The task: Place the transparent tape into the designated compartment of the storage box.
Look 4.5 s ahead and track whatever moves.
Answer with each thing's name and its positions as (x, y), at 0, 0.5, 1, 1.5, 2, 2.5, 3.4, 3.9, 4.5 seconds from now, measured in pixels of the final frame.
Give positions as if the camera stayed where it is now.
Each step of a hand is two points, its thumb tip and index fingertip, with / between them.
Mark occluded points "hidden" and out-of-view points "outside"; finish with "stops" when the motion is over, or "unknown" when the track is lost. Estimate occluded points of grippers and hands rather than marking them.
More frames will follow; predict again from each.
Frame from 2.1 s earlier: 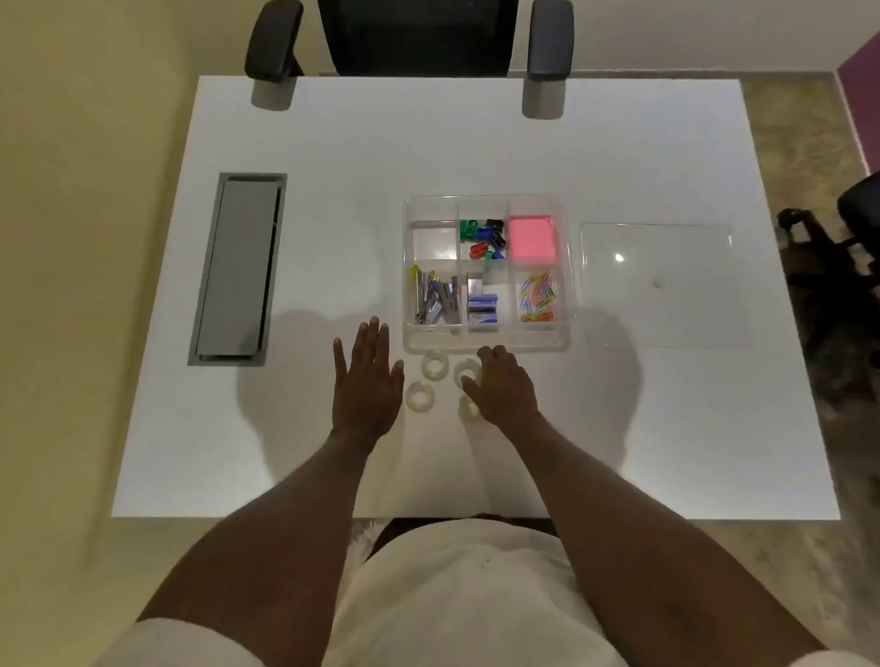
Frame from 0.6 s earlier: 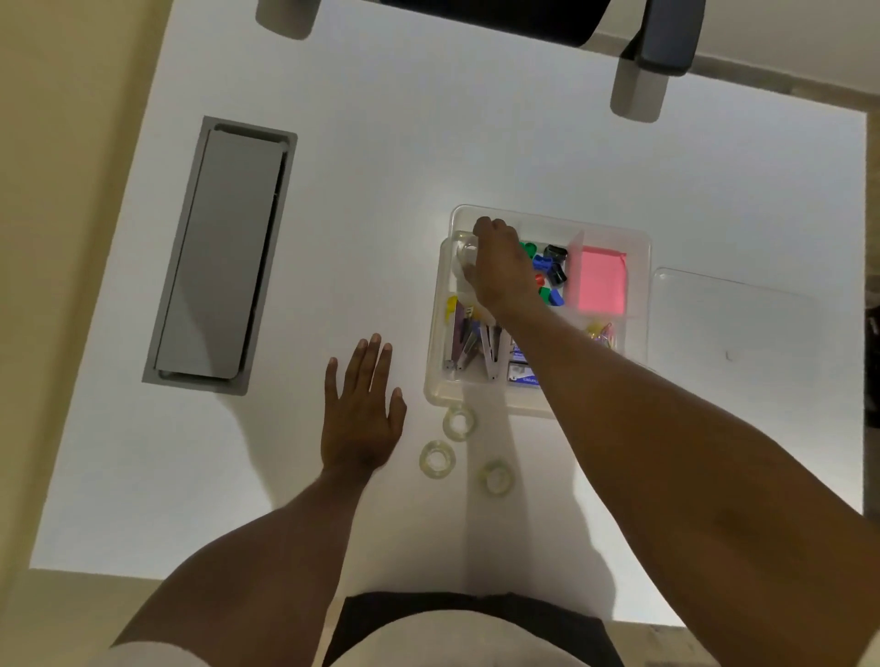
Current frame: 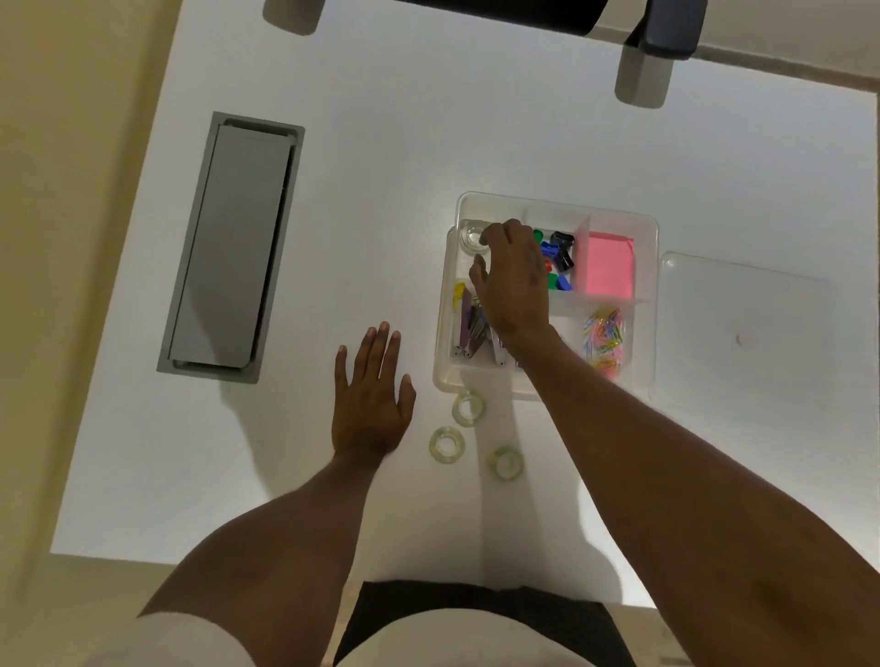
clear tape roll: (506, 462) (506, 466) (506, 470) (506, 340) (498, 251) stops
clear tape roll: (469, 407) (469, 407) (469, 407) (469, 407) (469, 407) (469, 407) (469, 407) (469, 422) (496, 287)
right hand: (488, 264)/(488, 250) (487, 432)/(504, 414) (494, 487)/(516, 457) (493, 351)/(518, 319) (489, 258)/(511, 236) (517, 250)/(513, 236) (476, 409)/(480, 403) (473, 446)/(478, 433) (508, 310)/(508, 292)

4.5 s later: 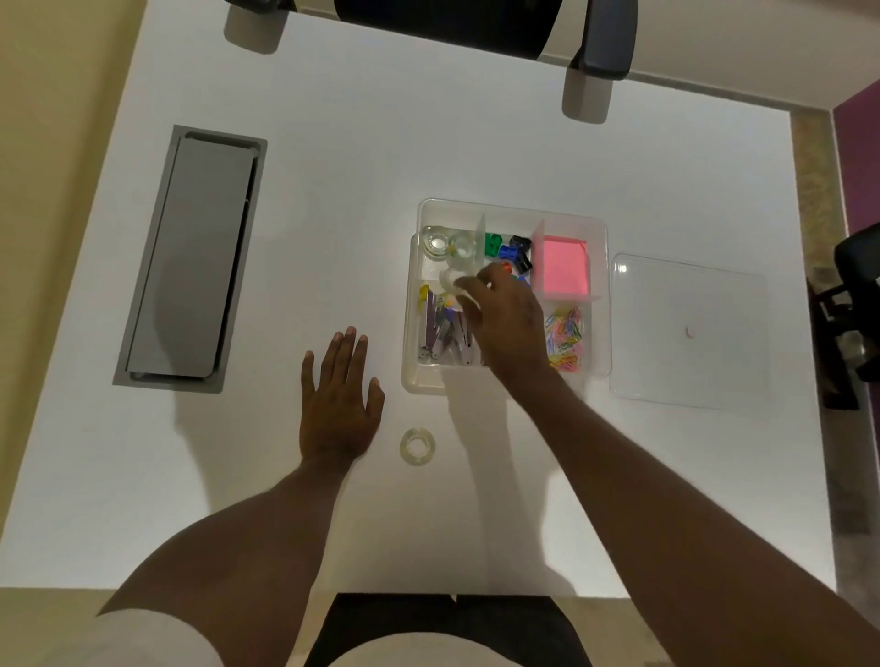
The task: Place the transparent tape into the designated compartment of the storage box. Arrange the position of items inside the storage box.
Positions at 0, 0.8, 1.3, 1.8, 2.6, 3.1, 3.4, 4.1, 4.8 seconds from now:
clear tape roll: (455, 281) (434, 271) (439, 275) (439, 275) (439, 275) (439, 275) (439, 275) (439, 275) hidden
clear tape roll: (417, 446) (417, 446) (417, 446) (413, 442) (436, 334) (462, 253) (458, 256) (452, 264) (461, 248)
left hand: (371, 382)/(356, 338) (371, 376)/(356, 334) (370, 376)/(356, 334) (373, 377)/(356, 336) (371, 380)/(356, 339) (370, 380)/(356, 338) (370, 379)/(355, 337) (366, 384)/(353, 342) (442, 269)/(437, 249)
right hand: (467, 301)/(466, 284) (449, 263)/(439, 259) (429, 316)/(429, 314) (401, 454)/(416, 421) (427, 351)/(447, 317) (457, 262)/(475, 234) (444, 267)/(474, 240) (482, 293)/(487, 287) (479, 255)/(477, 243)

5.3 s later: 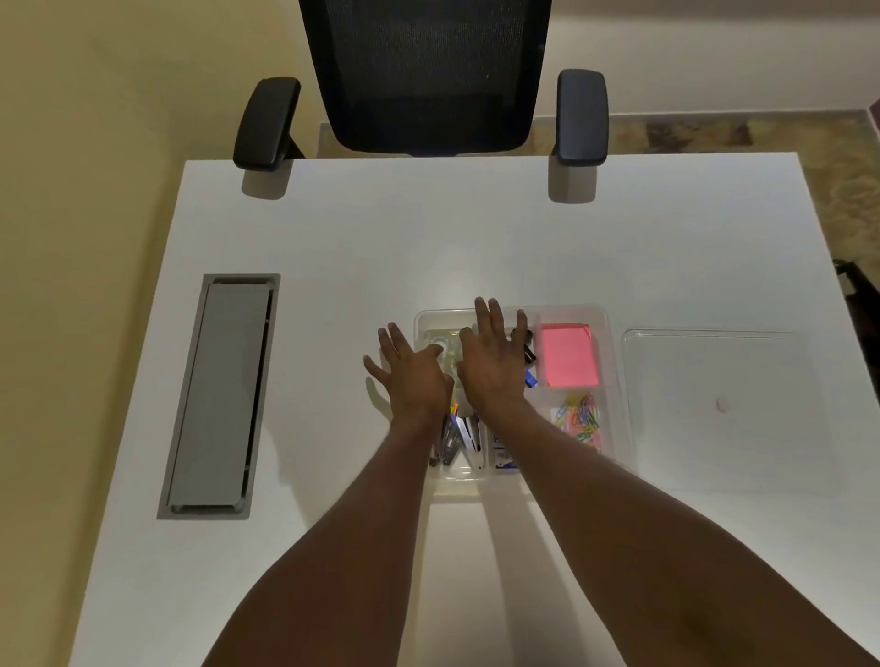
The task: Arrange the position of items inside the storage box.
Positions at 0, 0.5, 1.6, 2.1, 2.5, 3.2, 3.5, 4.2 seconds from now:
clear tape roll: (451, 353) (453, 346) (458, 337) (460, 338) (461, 337) (463, 340) stops
left hand: (443, 372)/(438, 342) (442, 367)/(439, 351) (436, 359)/(432, 346) (441, 361)/(443, 354) (440, 366)/(441, 360) (460, 362)/(451, 361) (441, 369)/(442, 374) (443, 364)/(436, 355)
right hand: (472, 358)/(469, 341) (470, 353)/(469, 345) (479, 333)/(479, 324) (465, 346)/(470, 337) (477, 349)/(469, 331) (490, 351)/(478, 335) (503, 356)/(484, 339) (485, 366)/(484, 349)

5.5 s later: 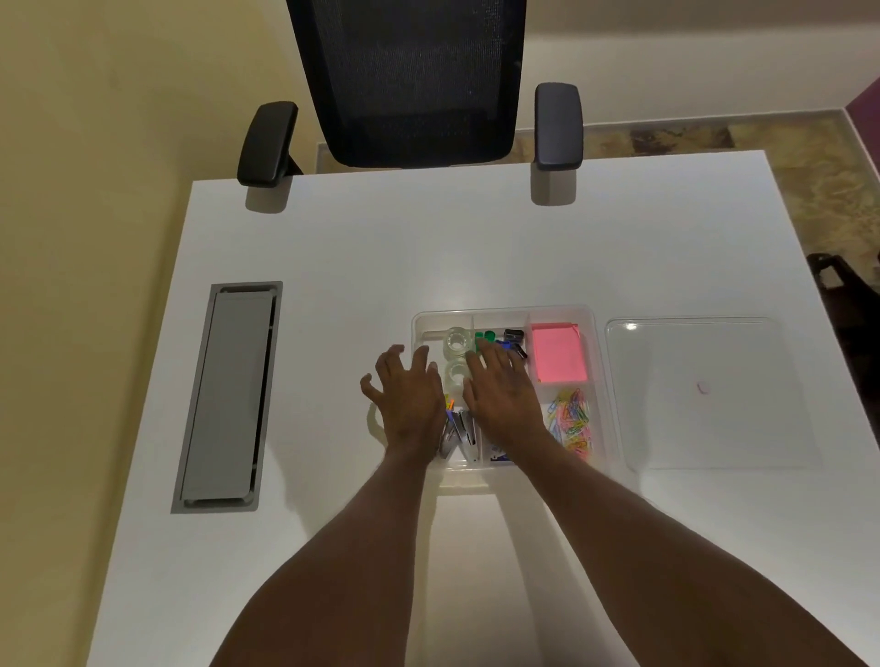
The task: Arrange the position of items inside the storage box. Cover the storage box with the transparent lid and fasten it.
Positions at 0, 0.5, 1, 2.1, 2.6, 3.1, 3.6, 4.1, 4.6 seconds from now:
transparent plastic lid: (703, 388) (703, 388) (703, 388) (715, 392) (725, 401) (743, 366) (629, 325) (544, 313) (532, 375)
left hand: (426, 365)/(422, 350) (429, 421)/(423, 410) (533, 468)/(533, 445) (654, 417)/(619, 378) (670, 406)/(638, 395) (657, 371)/(624, 351) (502, 341)/(495, 321) (399, 335)/(416, 316) (407, 376)/(398, 358)
right hand: (474, 379)/(477, 356) (498, 448)/(499, 434) (639, 496)/(641, 491) (786, 382)/(810, 380) (786, 388)/(817, 395) (820, 359)/(847, 350) (753, 308)/(754, 307) (691, 304)/(686, 295) (664, 358)/(661, 365)

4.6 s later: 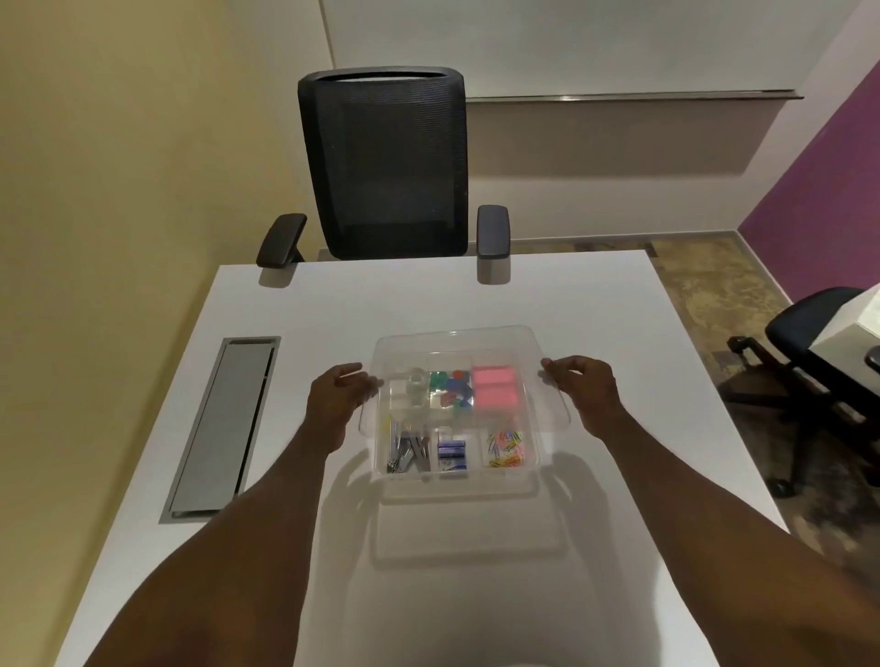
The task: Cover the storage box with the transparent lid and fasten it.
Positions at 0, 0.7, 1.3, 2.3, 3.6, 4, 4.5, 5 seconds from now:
transparent plastic lid: (461, 384) (456, 404) (450, 397) (452, 410) (450, 405) (450, 411) stops
left hand: (369, 381)/(364, 373) (382, 409)/(376, 401) (377, 402)/(382, 403) (378, 419)/(378, 421) (382, 356)/(384, 370) (383, 365)/(383, 375) (397, 350)/(396, 370) (402, 358)/(401, 373)
right hand: (545, 365)/(549, 375) (531, 408)/(535, 402) (527, 408)/(529, 402) (529, 421)/(531, 424) (512, 358)/(521, 356) (508, 350)/(508, 360) (510, 354)/(508, 361) (500, 339)/(502, 361)

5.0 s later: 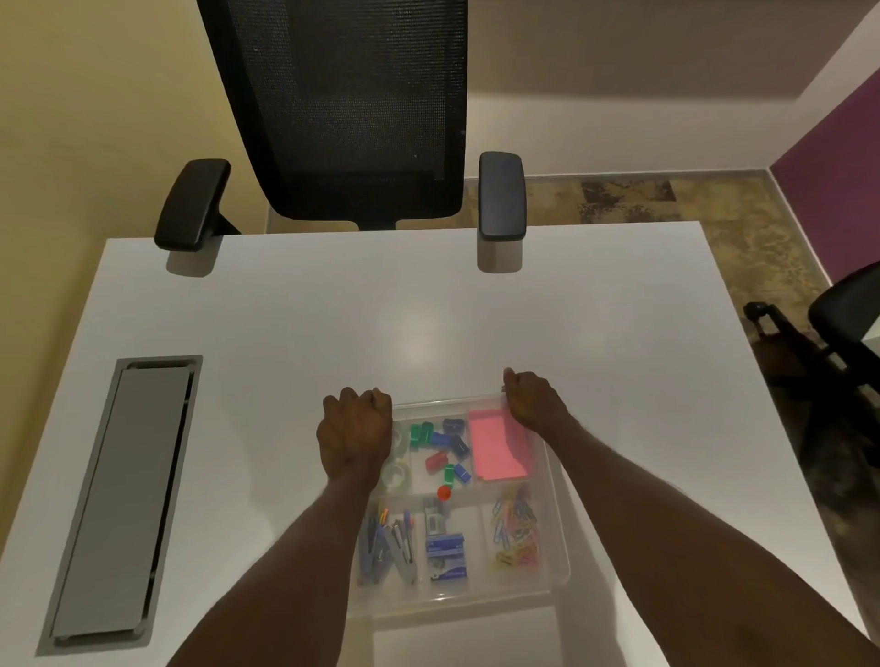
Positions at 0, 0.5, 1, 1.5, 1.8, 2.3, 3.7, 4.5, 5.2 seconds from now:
left hand: (373, 400)/(373, 413) (372, 402)/(369, 420) (433, 399)/(429, 374) (495, 437)/(491, 391) (500, 442)/(494, 395) (499, 441)/(495, 395) (342, 532)/(340, 545) (421, 541)/(399, 488) (424, 545)/(401, 494)
right hand: (510, 367)/(510, 390) (514, 367)/(513, 396) (530, 391)/(527, 418) (545, 495)/(542, 519) (553, 506)/(547, 530) (538, 511)/(557, 489) (418, 572)/(436, 513) (528, 525)/(546, 510) (544, 536)/(569, 510)

